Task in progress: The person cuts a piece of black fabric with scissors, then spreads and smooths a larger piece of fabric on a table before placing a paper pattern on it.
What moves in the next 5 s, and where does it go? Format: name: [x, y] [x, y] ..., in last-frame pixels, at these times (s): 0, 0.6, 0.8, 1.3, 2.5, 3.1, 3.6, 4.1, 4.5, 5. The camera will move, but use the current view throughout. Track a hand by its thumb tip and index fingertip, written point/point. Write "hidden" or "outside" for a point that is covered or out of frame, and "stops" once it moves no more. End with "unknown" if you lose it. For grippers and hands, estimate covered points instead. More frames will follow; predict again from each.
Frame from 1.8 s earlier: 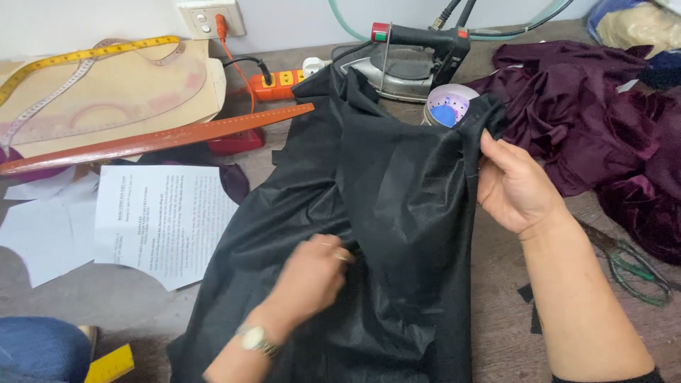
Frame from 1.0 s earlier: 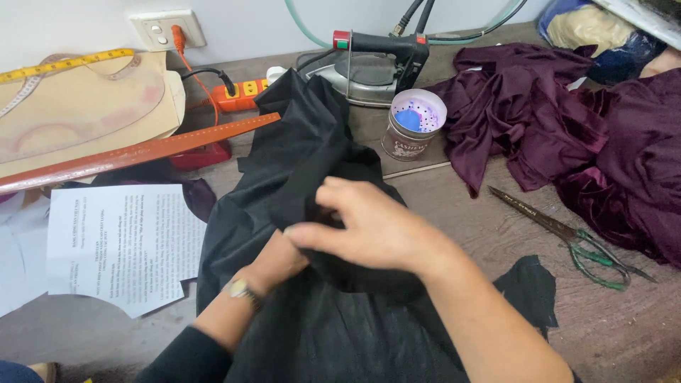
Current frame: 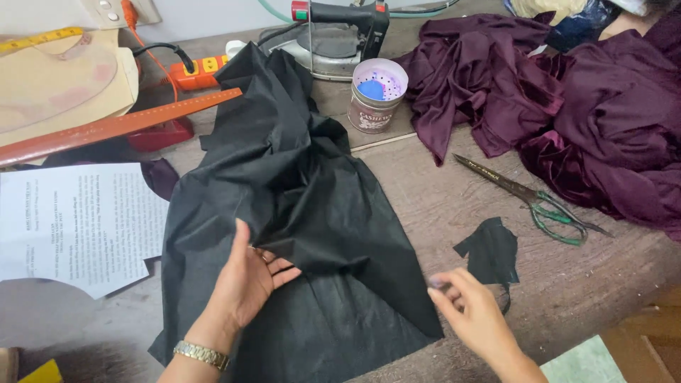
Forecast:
large black fabric: [289, 223] [295, 228] [296, 228] [299, 227] [303, 236] [304, 233] [301, 227] [300, 219] stops
left hand: [241, 219]/[283, 226] [323, 253]/[319, 240] [335, 247]/[321, 254] [323, 224]/[339, 241] [347, 311]/[326, 307] [342, 292]/[313, 294] [301, 225]/[287, 255] [301, 231]/[282, 261] [307, 232]/[295, 258] [317, 252]/[303, 283]
right hand: [432, 290]/[427, 283] [432, 314]/[432, 303] [433, 310]/[432, 301] [420, 335]/[428, 293] [446, 334]/[437, 306] [443, 284]/[439, 279] [386, 193]/[391, 193] [381, 183]/[381, 186] [398, 183]/[399, 177] [435, 286]/[450, 295]

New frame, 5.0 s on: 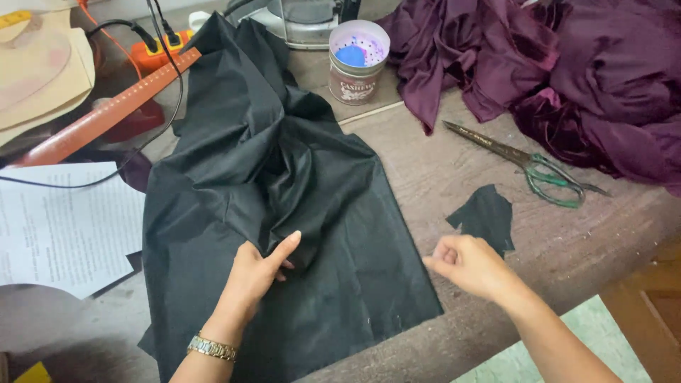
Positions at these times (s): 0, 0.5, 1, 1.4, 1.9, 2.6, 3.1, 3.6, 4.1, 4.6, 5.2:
large black fabric: [279, 199] [285, 212] stops
left hand: [300, 235]/[287, 268] [328, 275]/[297, 277] [324, 275]/[308, 278] [319, 281]/[315, 293] [323, 280]/[312, 289] [309, 296]/[302, 299] [345, 351]/[360, 331] [348, 338]/[358, 332] [347, 336]/[359, 332] [343, 345]/[359, 333] [355, 335]/[366, 335]
right hand: [426, 260]/[442, 268] [446, 293]/[444, 296] [436, 295]/[443, 297] [449, 293]/[447, 296] stops

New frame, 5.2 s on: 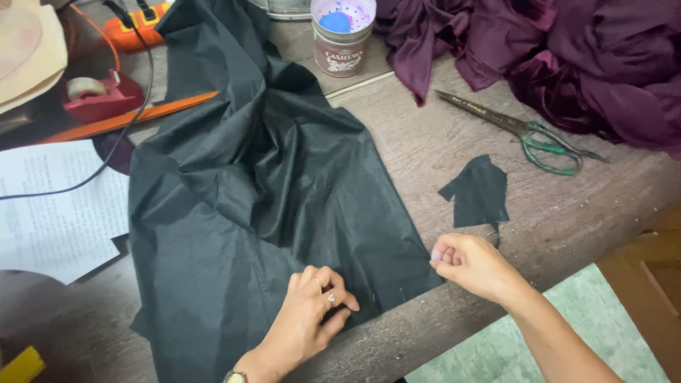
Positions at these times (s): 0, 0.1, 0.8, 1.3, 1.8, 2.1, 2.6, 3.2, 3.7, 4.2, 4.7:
large black fabric: [269, 182] [268, 179] [272, 179] [267, 176] [265, 176] [261, 169] [262, 176] [263, 181] [262, 181] [259, 180] [255, 182]
left hand: [344, 308]/[355, 308] [347, 312]/[355, 312] [344, 313]/[355, 311] [285, 203]/[269, 176] [222, 160]/[221, 118] [284, 185]/[292, 144] [311, 278]/[308, 237] [264, 252]/[278, 235] [278, 241]/[278, 239] [288, 252]/[302, 233] [321, 298]/[344, 280]
right hand: [437, 265]/[438, 267] [438, 265]/[439, 266] [423, 234]/[426, 227] [353, 200]/[362, 163] [346, 202]/[356, 161] [348, 201]/[357, 161] [355, 185]/[360, 152] [351, 183]/[350, 155] [351, 184]/[348, 155] [351, 184]/[348, 156] [353, 232]/[347, 197]

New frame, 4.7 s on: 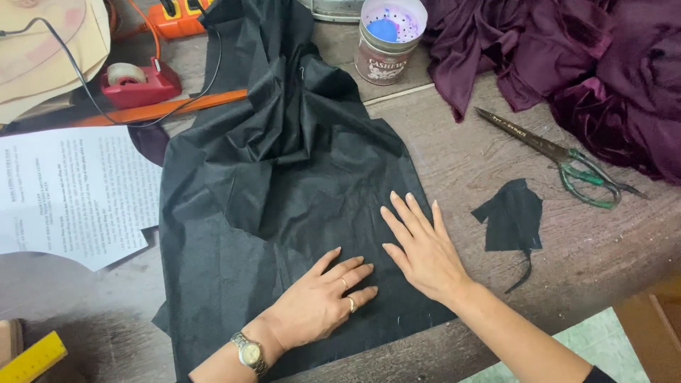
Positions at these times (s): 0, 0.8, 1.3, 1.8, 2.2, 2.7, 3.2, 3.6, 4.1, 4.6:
left hand: [350, 308]/[374, 292] [395, 282]/[386, 229] [333, 257]/[308, 211] [360, 266]/[362, 224] [394, 279]/[387, 233] [381, 293]/[358, 236] [371, 298]/[348, 241] [384, 325]/[365, 258] [354, 292]/[353, 255] [81, 250]/[34, 268]
right hand: [387, 244]/[383, 208] [390, 241]/[390, 204] [413, 231]/[410, 196] [408, 346]/[381, 333] [432, 246]/[428, 212] [398, 245]/[402, 205] [436, 234]/[434, 202] [428, 261]/[430, 223] [440, 231]/[439, 202] [354, 202]/[347, 190]

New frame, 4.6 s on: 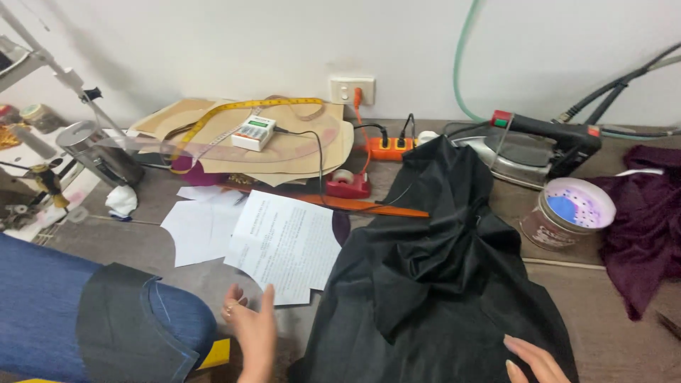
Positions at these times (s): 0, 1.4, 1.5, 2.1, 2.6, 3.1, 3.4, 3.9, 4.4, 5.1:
printed paper pattern piece: [282, 243] outside outside [544, 381] outside outside outside outside outside outside
left hand: [272, 289]/[238, 287] outside outside outside outside outside outside outside outside outside
right hand: [506, 360]/[499, 344] outside/[599, 378] outside outside outside outside outside outside outside outside

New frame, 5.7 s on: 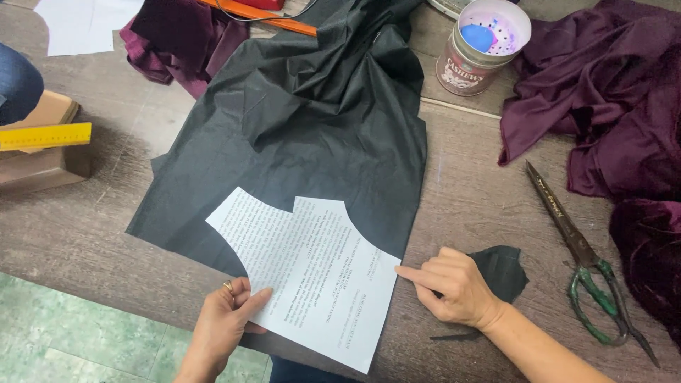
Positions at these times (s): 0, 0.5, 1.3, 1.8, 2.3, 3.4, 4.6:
left hand: [267, 289]/[262, 299] [268, 289]/[260, 301] [268, 289]/[259, 300] [268, 289]/[263, 298] [267, 288]/[267, 295] [388, 344]/[381, 301] [374, 340]/[385, 315]

